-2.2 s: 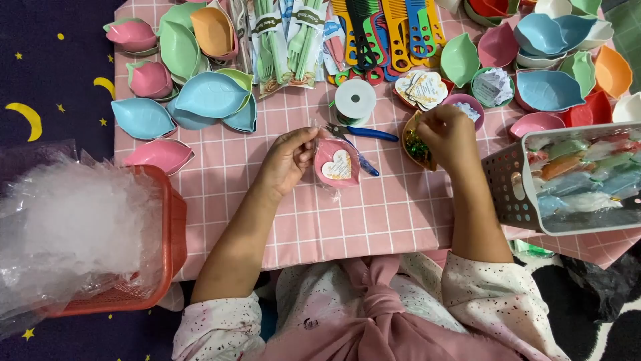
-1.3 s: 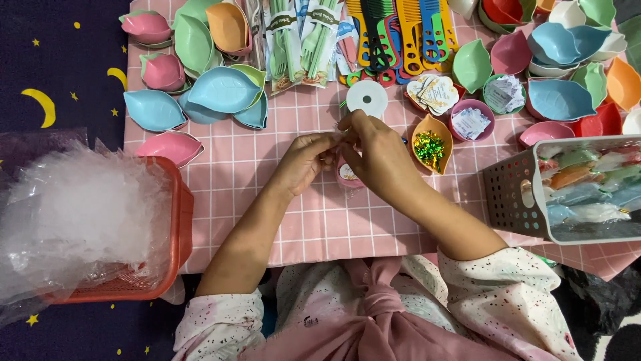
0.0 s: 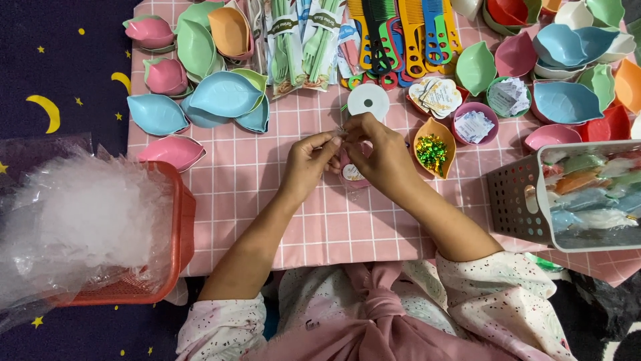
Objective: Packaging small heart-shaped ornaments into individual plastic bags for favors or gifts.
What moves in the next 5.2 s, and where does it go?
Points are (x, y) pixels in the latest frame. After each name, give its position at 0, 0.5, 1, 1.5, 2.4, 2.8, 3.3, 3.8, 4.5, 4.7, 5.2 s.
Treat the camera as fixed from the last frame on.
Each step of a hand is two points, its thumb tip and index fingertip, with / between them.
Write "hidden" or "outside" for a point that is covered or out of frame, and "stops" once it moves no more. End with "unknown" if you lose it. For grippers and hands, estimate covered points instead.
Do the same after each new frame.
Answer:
pink leaf dish with heart tag in clear bag: (353, 166) (353, 166) (353, 163) (351, 162) (343, 172) (341, 176) (341, 171) (341, 167) (338, 163) stops
right hand: (347, 146)/(347, 128) (351, 144)/(344, 121) (354, 137)/(356, 111) (353, 139)/(362, 107) (349, 137)/(348, 110) (351, 140)/(344, 134) (350, 135)/(346, 131) (355, 138)/(349, 134) (351, 136)/(346, 136) stops

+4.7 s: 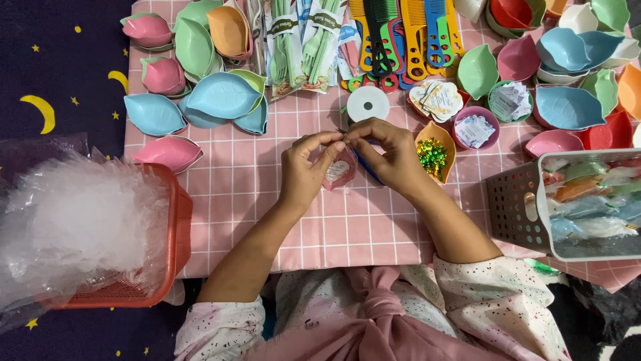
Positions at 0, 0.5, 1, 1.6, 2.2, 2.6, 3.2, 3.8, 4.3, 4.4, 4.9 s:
pink leaf dish with heart tag in clear bag: (339, 168) (338, 166) (343, 172) (343, 176) (340, 159) (339, 153) (343, 157) (347, 168) (350, 161) (350, 161) (347, 166)
green metallic twist tie: hidden hidden (346, 142) hidden hidden hidden (328, 140) (338, 142) hidden hidden hidden
left hand: (344, 144)/(344, 137) (341, 146)/(340, 135) (345, 146)/(345, 138) (342, 147)/(346, 141) (330, 136)/(329, 130) (325, 137)/(323, 129) (322, 134)/(323, 130) (335, 141)/(338, 136) (336, 144)/(339, 136) (335, 144)/(339, 136) (332, 146)/(342, 140)
right hand: (351, 139)/(345, 139) (345, 143)/(342, 140) (349, 142)/(368, 124) (346, 138)/(344, 132) (340, 152)/(353, 130) (324, 162)/(336, 138) (332, 156)/(336, 138) (340, 145)/(343, 145) (341, 148)/(341, 146) stops

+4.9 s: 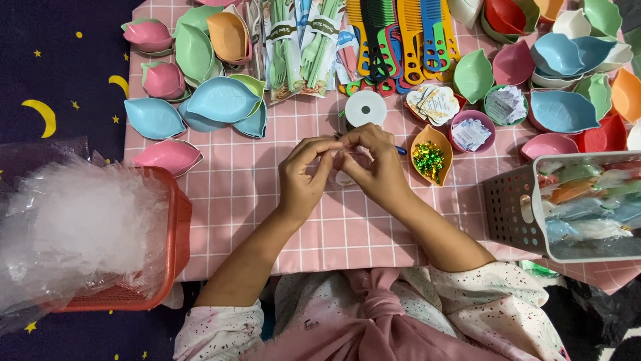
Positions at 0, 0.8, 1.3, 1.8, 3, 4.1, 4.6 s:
pink leaf dish with heart tag in clear bag: (346, 168) (339, 178) (338, 176) (336, 170) (342, 181) (345, 176) (345, 182)
left hand: (331, 149)/(341, 143) (329, 145)/(332, 142) (334, 148)/(338, 145) (341, 148)/(339, 139) (344, 143)/(348, 146) (346, 149)/(347, 142) (355, 154)/(355, 147)
right hand: (338, 155)/(339, 148) (340, 152)/(344, 145) (335, 154)/(334, 145) (345, 136)/(341, 136) (347, 137)/(344, 135) (348, 141)/(346, 138) (347, 146)/(346, 144)

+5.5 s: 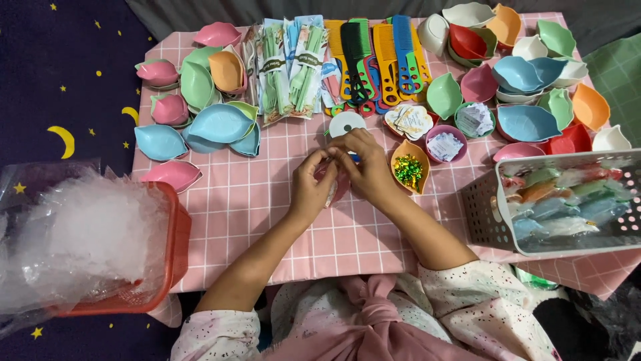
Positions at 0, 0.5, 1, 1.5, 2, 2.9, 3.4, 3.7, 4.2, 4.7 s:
pink leaf dish with heart tag in clear bag: (338, 187) (337, 190) (340, 165) (335, 163) (329, 159) (336, 156) (329, 157) (326, 155) (332, 164) (334, 157)
green metallic twist tie: hidden (336, 163) hidden hidden hidden (327, 129) hidden hidden hidden hidden
left hand: (337, 163)/(338, 160) (345, 167)/(342, 167) (338, 138)/(339, 135) (335, 142)/(333, 137) (333, 143)/(328, 141) (319, 134)/(319, 131) (323, 138)/(317, 121) (315, 132)/(317, 129) (331, 135)/(333, 133) (331, 140)/(331, 136)
right hand: (330, 148)/(327, 150) (334, 153)/(331, 150) (341, 127)/(334, 126) (330, 132)/(325, 129) (320, 127)/(319, 129) (335, 123)/(333, 114) (326, 139)/(322, 137) (325, 141)/(323, 139) (330, 147)/(330, 144) (339, 138)/(337, 137)

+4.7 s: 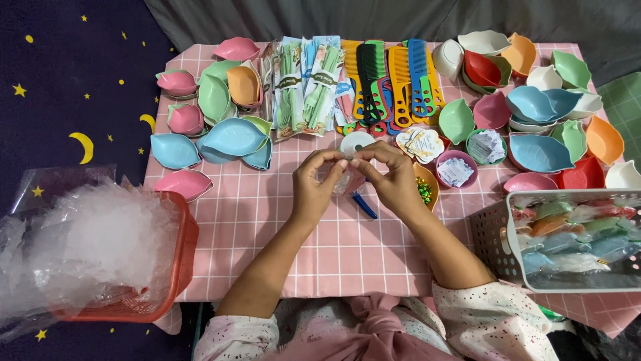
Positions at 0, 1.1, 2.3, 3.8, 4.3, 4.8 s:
pink leaf dish with heart tag in clear bag: (346, 179) (352, 189) (347, 196) (358, 196) (363, 172) (363, 172)

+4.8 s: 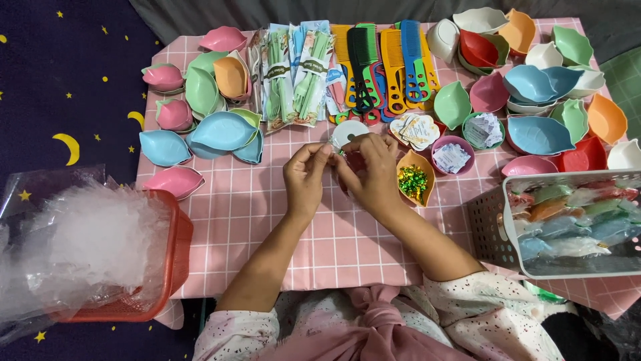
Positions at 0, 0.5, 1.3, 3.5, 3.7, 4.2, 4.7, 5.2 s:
pink leaf dish with heart tag in clear bag: (355, 162) (355, 163) (349, 181) hidden outside (630, 249) (629, 251) (627, 254)
left hand: (328, 147)/(335, 150) (331, 147)/(336, 149) (324, 143)/(328, 150) (256, 167)/(264, 168) (256, 166)/(265, 166) (252, 165)/(261, 165) (256, 205)/(262, 193) (149, 257)/(142, 270)

